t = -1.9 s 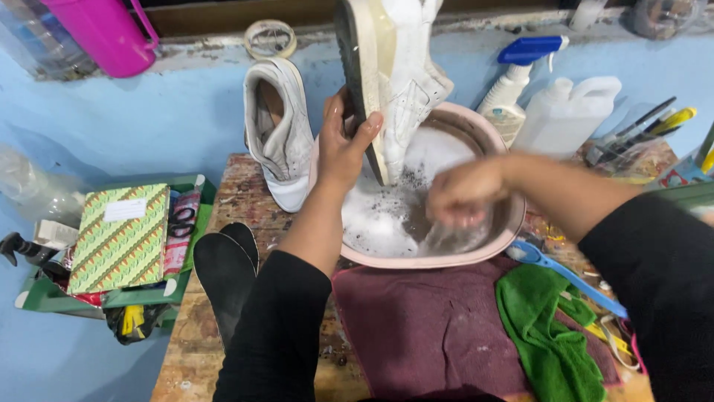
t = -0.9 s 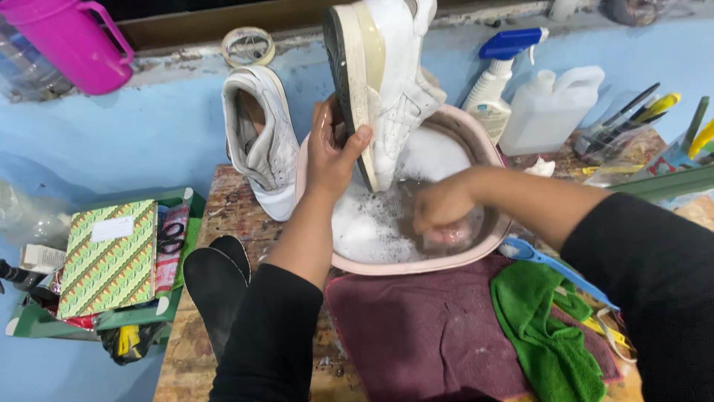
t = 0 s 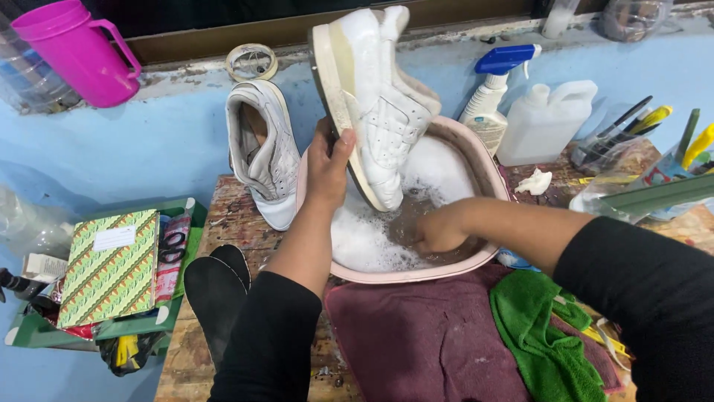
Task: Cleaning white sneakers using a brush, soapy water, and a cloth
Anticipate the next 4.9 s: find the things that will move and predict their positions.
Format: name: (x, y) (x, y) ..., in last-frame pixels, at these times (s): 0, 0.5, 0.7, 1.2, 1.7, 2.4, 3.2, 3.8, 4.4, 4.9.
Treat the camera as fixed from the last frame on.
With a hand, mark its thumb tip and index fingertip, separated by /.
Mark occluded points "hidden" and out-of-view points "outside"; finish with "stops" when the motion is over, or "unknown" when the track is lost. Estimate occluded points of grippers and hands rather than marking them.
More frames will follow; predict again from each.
white sneaker: (374, 106) (372, 111) (369, 109) (367, 113) (382, 145) (398, 111) (346, 106) (380, 130) (353, 109) (361, 113)
left hand: (347, 130)/(346, 114) (348, 127)/(348, 119) (345, 127)/(346, 119) (330, 123)/(351, 113) (338, 126)/(365, 111) (325, 145)/(363, 111) (316, 145)/(328, 136) (347, 146)/(337, 119) (331, 146)/(324, 121) (340, 135)/(326, 102)
right hand: (415, 247)/(426, 251) (385, 27)/(373, 55) (430, 55)/(415, 65) (432, 184)/(429, 181) (413, 136)/(389, 119) (418, 113)/(418, 78) (412, 237)/(427, 237) (397, 4)/(388, 49) (412, 250)/(423, 251) (381, 79)/(366, 97)

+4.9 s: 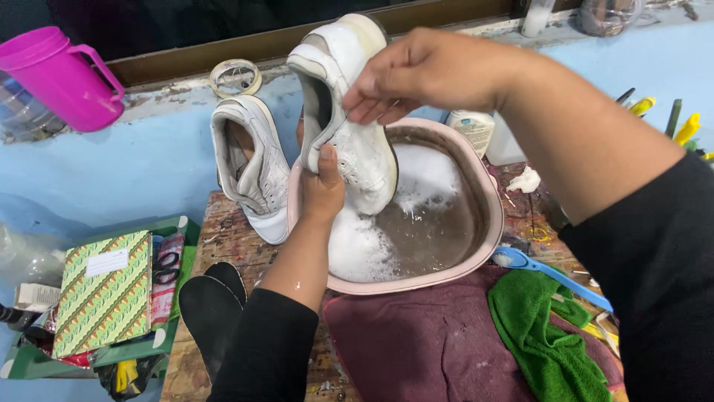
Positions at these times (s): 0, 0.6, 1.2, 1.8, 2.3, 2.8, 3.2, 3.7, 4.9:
white sneaker: (348, 121) (337, 115) (339, 120) (332, 113) (348, 119) (339, 116) (368, 130) (363, 135) (370, 136)
left hand: (328, 144)/(312, 111) (312, 148)/(315, 144) (303, 152)/(320, 153) (299, 133)/(297, 119) (315, 154)/(304, 120) (302, 155)/(309, 139) (329, 151)/(334, 100) (328, 157)/(332, 102) (341, 156)/(344, 99)
right hand: (363, 87)/(349, 106) (411, 253)/(431, 260) (388, 47)/(396, 78) (405, 209)/(421, 225) (381, 9)/(359, 19) (397, 253)/(403, 251) (421, 144)/(447, 183) (452, 39)/(438, 80) (449, 60)/(423, 84)

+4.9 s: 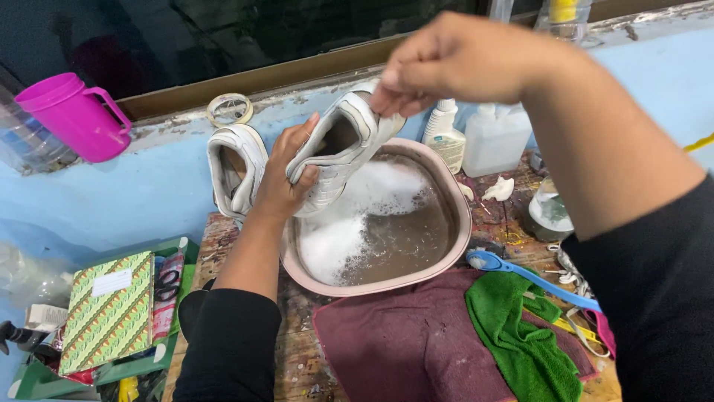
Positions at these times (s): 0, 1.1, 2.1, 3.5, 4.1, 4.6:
white sneaker: (338, 148) (345, 132) (325, 135) (328, 141) (318, 145) (337, 148)
left hand: (312, 166)/(315, 119) (312, 150)/(305, 113) (294, 158)/(287, 130) (288, 161)/(303, 152) (279, 164)/(297, 155) (296, 175)/(309, 167)
right hand: (386, 83)/(372, 103) (367, 161)/(392, 184) (370, 191)/(393, 211) (346, 108)/(339, 116) (429, 270)/(423, 257) (429, 275)/(440, 226)

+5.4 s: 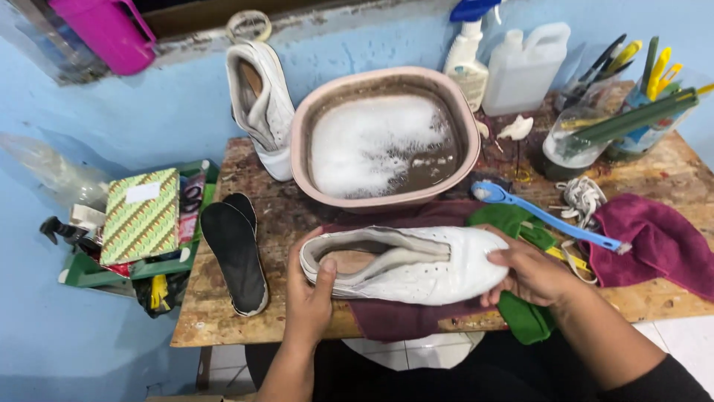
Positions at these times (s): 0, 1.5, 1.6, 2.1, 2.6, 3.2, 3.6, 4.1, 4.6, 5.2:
white sneaker: (404, 265) (400, 244) (399, 244) (401, 241) (396, 239) (396, 243) stops
green long-handled brush: (630, 125) (632, 127) (630, 122) (635, 137) (663, 120) (480, 236) (472, 238) (431, 250) (464, 247) (431, 254)
left hand: (330, 260)/(320, 232) (403, 262)/(396, 236) (403, 271)/(394, 236) (405, 275)/(396, 234) (403, 262)/(389, 250) (406, 273)/(379, 222) (405, 276)/(381, 224) (407, 277)/(392, 229) (403, 277)/(394, 230) (404, 278)/(397, 232)
right hand: (486, 260)/(464, 238) (630, 146)/(604, 131) (633, 129)/(619, 127) (621, 135)/(653, 137) (646, 110)/(661, 126) (470, 233)/(480, 229) (461, 237)/(470, 231) (415, 249)/(429, 246) (454, 245)/(464, 243) (409, 258)/(436, 251)

